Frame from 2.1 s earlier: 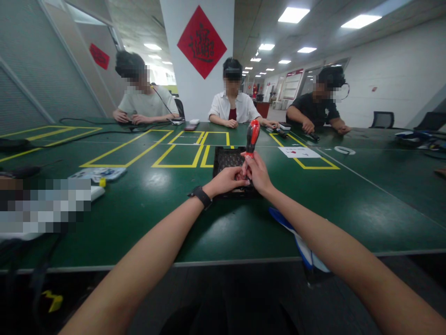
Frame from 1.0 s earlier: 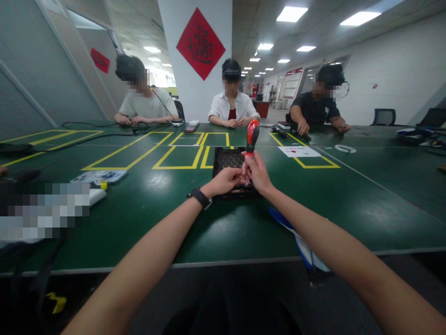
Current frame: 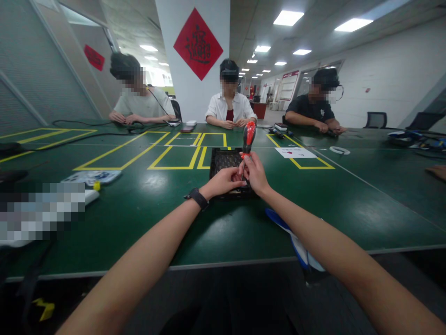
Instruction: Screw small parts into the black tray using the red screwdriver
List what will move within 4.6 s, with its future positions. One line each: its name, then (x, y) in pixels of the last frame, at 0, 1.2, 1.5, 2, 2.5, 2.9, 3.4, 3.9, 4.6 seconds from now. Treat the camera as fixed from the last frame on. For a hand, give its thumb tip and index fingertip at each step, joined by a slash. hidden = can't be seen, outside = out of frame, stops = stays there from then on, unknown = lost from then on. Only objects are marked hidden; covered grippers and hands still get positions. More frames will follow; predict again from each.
red and black screwdriver: (247, 148) (247, 150) (247, 150) (247, 149) (250, 150) (249, 150) (247, 150) (256, 144) (200, 161)
left hand: (246, 183)/(242, 181) (245, 183)/(244, 183) (245, 185)/(239, 183) (245, 184)/(241, 182) (244, 182)/(243, 183) (244, 183)/(244, 184) (242, 184)/(244, 185) (242, 168)/(240, 175) (199, 170)/(199, 174)
right hand: (246, 155)/(241, 155) (246, 155)/(241, 156) (246, 156)/(241, 155) (247, 155)/(243, 155) (248, 155)/(241, 155) (248, 154)/(242, 155) (247, 154)/(242, 156) (256, 149)/(246, 148) (256, 165)/(263, 170)

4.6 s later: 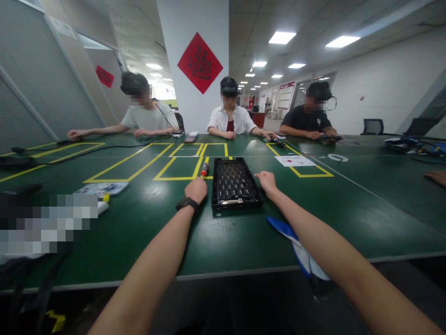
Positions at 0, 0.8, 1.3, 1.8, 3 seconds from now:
black tray: (234, 183) (287, 180) (340, 190) (344, 193) (344, 193)
small metal bracket: (234, 201) (234, 201) (234, 201) (234, 201) (369, 213)
right hand: (257, 175)/(264, 180) (309, 171)/(312, 171) (366, 186)/(369, 188) (360, 204)/(369, 208) (355, 206)/(367, 212)

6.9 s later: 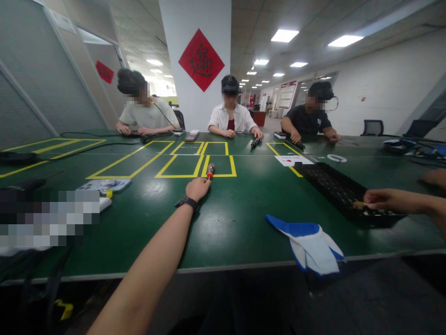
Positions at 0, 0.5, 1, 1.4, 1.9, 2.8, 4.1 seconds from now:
red and black screwdriver: (210, 174) (211, 175) (197, 165) (199, 163) (215, 155) (253, 177) (260, 183)
black tray: (342, 193) (340, 194) (283, 177) (233, 185) stops
small metal bracket: (364, 205) (230, 188) (230, 188) (230, 188) (230, 188) (232, 187) (227, 198)
left hand: (209, 181)/(208, 188) (213, 181)/(208, 186) (202, 174)/(202, 178) (200, 172)/(202, 177) (213, 170)/(211, 172) (226, 191)/(223, 187) (213, 178)/(214, 169)
right hand: (367, 207)/(367, 208) (358, 188)/(361, 192) (299, 172)/(302, 178) (252, 178)/(252, 182) (247, 170)/(251, 175) (253, 178)/(259, 180) (232, 199)/(228, 198)

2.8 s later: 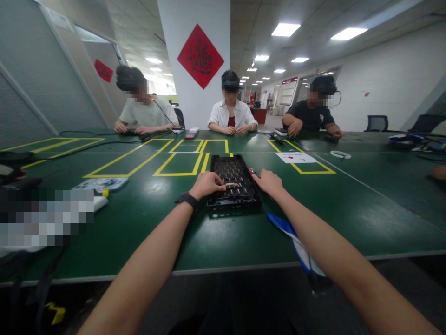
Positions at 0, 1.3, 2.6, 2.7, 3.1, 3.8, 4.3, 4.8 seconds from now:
red and black screwdriver: (253, 174) (261, 180) stops
small metal bracket: (231, 185) (226, 196) stops
left hand: (225, 189)/(223, 185) (212, 175)/(213, 167) stops
right hand: (253, 176)/(260, 178) (231, 197)/(227, 196) (229, 199)/(225, 195) (229, 199)/(225, 195) (229, 198)/(226, 194) (227, 198)/(227, 197) (228, 199)/(227, 195) (228, 195)/(227, 194)

